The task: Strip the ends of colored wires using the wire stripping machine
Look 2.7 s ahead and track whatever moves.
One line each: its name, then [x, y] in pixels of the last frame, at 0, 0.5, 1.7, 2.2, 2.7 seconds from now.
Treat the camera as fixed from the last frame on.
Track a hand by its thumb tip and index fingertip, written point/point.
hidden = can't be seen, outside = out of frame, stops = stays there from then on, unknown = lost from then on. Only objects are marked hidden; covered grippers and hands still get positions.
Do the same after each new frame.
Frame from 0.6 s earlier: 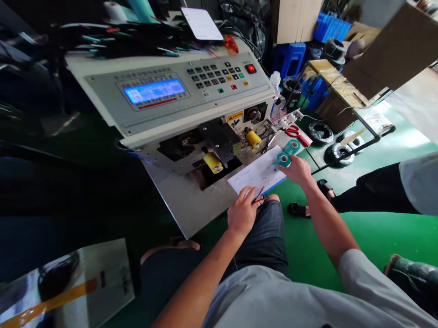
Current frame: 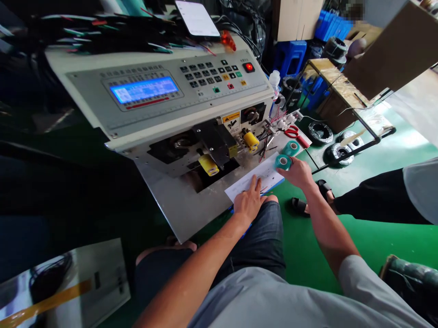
white printed paper sheet: [256, 179] [257, 173] [264, 169] stops
teal film roll: [283, 163] [280, 157] [282, 151] stops
black cable with colored wire ends: [262, 195] [265, 183] [268, 176] [272, 172] [250, 201]
left hand: [267, 196]/[261, 178] [268, 185]/[261, 170] [269, 182]/[264, 164] [271, 178]/[267, 161] [250, 206]/[252, 211]
right hand: [278, 169]/[285, 165] [275, 163]/[284, 158] [289, 146]/[297, 138] [292, 146]/[296, 138] [287, 180]/[279, 180]

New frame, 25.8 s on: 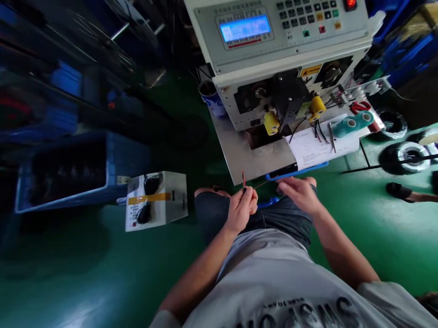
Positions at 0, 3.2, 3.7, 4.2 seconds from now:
right hand: [287, 181]/[286, 176] [312, 130]/[305, 127] [305, 49]/[317, 25] [296, 49]/[316, 49]

